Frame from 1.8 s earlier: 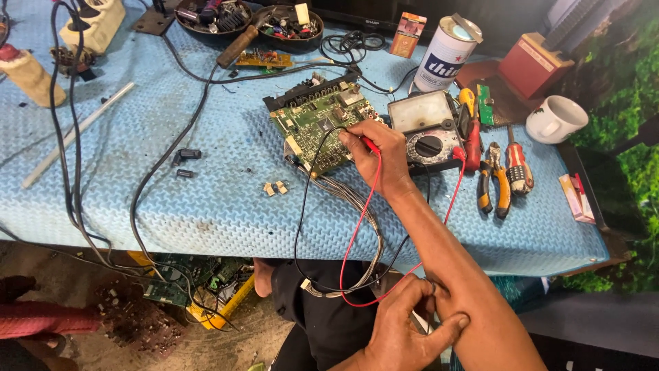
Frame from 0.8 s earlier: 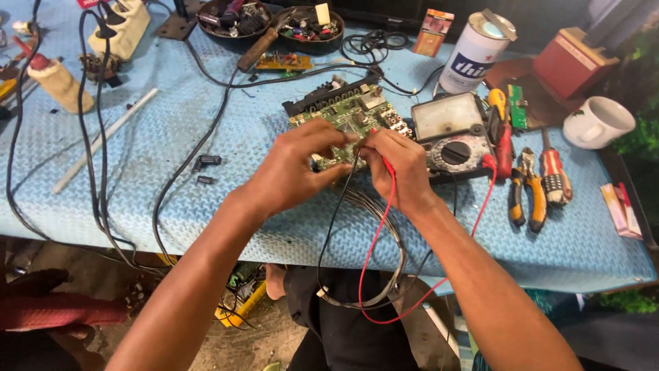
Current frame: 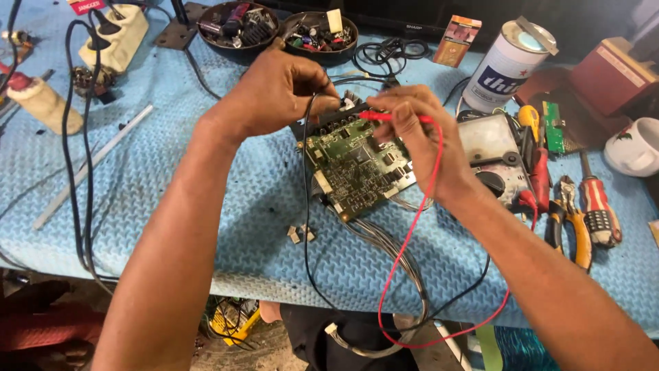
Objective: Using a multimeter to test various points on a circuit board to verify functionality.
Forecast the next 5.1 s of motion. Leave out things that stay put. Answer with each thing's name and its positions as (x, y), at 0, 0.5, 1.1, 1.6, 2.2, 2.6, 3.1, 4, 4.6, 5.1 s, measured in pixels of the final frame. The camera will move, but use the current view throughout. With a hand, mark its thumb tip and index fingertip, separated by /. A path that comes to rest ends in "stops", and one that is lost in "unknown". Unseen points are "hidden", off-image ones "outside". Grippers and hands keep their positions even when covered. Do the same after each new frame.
red multimeter probe: (391, 117) (381, 141) (370, 140) (366, 144) (359, 150) (356, 151) (356, 151) (357, 151) (356, 152) (368, 153)
black multimeter test lead: (313, 97) (309, 113) (313, 118) (301, 119) (299, 128) stops
left hand: (340, 105)/(333, 107) (332, 120)/(328, 114) (330, 128)/(328, 123) (321, 129)/(314, 123) (316, 141)/(310, 132) (318, 141)/(312, 131) (320, 139)/(311, 135) (318, 140)/(311, 136) (315, 141)/(311, 136) (312, 139)/(306, 135)
right hand: (396, 110)/(369, 104) (365, 147)/(361, 127) (361, 141)/(358, 132) (354, 150)/(354, 139) (351, 158)/(348, 142) (348, 159)/(342, 144) (349, 158)/(344, 143) (349, 158)/(343, 143) (347, 161)/(341, 145) (357, 153)/(354, 149)

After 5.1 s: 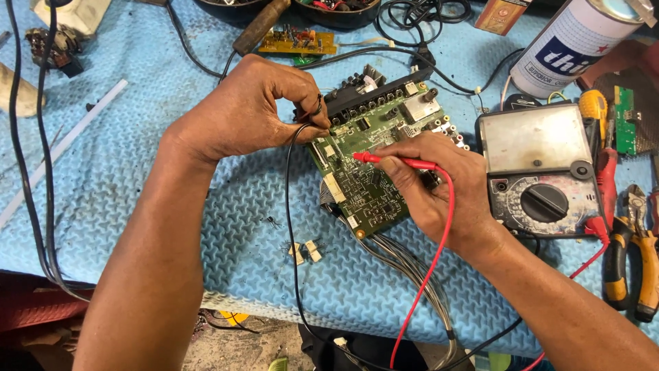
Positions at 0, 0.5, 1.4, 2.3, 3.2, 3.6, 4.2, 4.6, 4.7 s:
red multimeter probe: (396, 161) (374, 158) (377, 162) (379, 165) (380, 165) (380, 165) (381, 165) (381, 156) (376, 158)
black multimeter test lead: (305, 126) (305, 124) (306, 126) (305, 127) (293, 119) stops
left hand: (323, 136)/(315, 133) (324, 133)/(313, 129) (325, 134)/(314, 130) (322, 136)/(316, 131) (316, 127)/(303, 118) (314, 133)/(304, 124) stops
right hand: (382, 160)/(378, 155) (363, 168)/(360, 149) (366, 171)/(362, 154) (370, 171)/(363, 157) (374, 169)/(366, 155) (373, 171)/(366, 155) (371, 171)/(366, 154) (374, 164)/(366, 148) (366, 167)/(361, 149)

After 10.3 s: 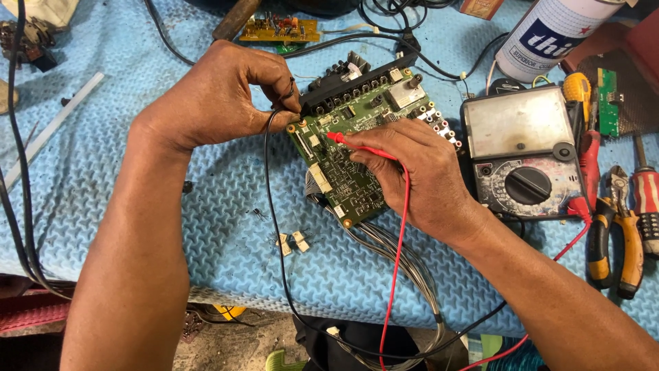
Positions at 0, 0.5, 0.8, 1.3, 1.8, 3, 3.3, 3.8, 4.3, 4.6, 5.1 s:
black multimeter test lead: (276, 111) (276, 111) (276, 111) (275, 112) (275, 112) (275, 111) (275, 110) (272, 111) (272, 109) (272, 108) (285, 99)
right hand: (353, 155)/(347, 141) (353, 155)/(348, 143) (354, 156)/(348, 143) (358, 158)/(350, 145) (358, 158)/(354, 147) (360, 160)/(357, 151) (360, 160)/(359, 151) (362, 157)/(358, 147) (355, 161)/(346, 144) stops

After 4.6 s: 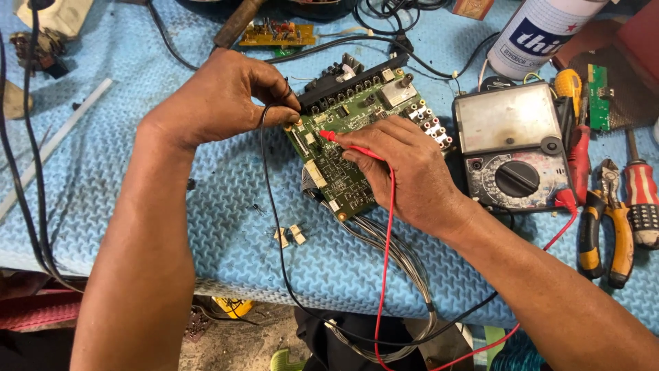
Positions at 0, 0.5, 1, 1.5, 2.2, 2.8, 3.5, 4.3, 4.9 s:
red multimeter probe: (353, 146) (353, 146) (392, 111) (383, 123) (378, 120) (368, 138) (369, 134) (354, 141) (351, 144)
black multimeter test lead: (269, 106) (281, 97) (326, 116) (325, 115) (281, 96) (267, 101) stops
left hand: (298, 121)/(295, 111) (289, 113)/(294, 114) (353, 126)/(346, 123) (358, 135)/(345, 120) (319, 111)/(314, 106) (291, 119)/(290, 114) stops
right hand: (345, 152)/(338, 140) (344, 150)/(337, 139) (365, 128)/(374, 107) (357, 136)/(363, 129) (368, 130)/(359, 116) (356, 143)/(348, 127) (358, 142)/(353, 127) (345, 151)/(340, 132) (343, 154)/(336, 134)

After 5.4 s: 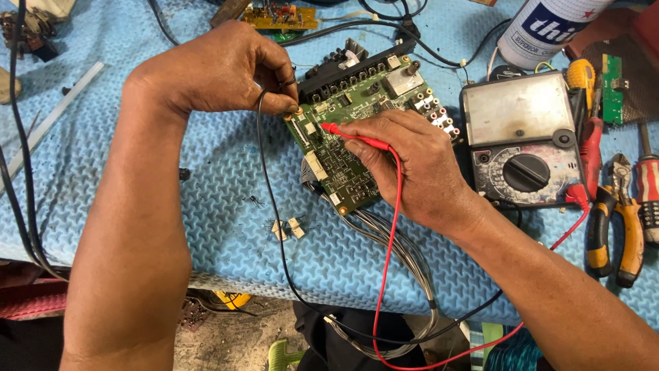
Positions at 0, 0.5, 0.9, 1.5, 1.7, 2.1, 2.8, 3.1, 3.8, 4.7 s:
right hand: (348, 146)/(341, 128) (349, 143)/(344, 129) (343, 146)/(337, 123) (345, 145)/(336, 128) (346, 145)/(337, 128) (348, 146)/(342, 132) (351, 147)/(345, 135) (354, 145)/(348, 138) stops

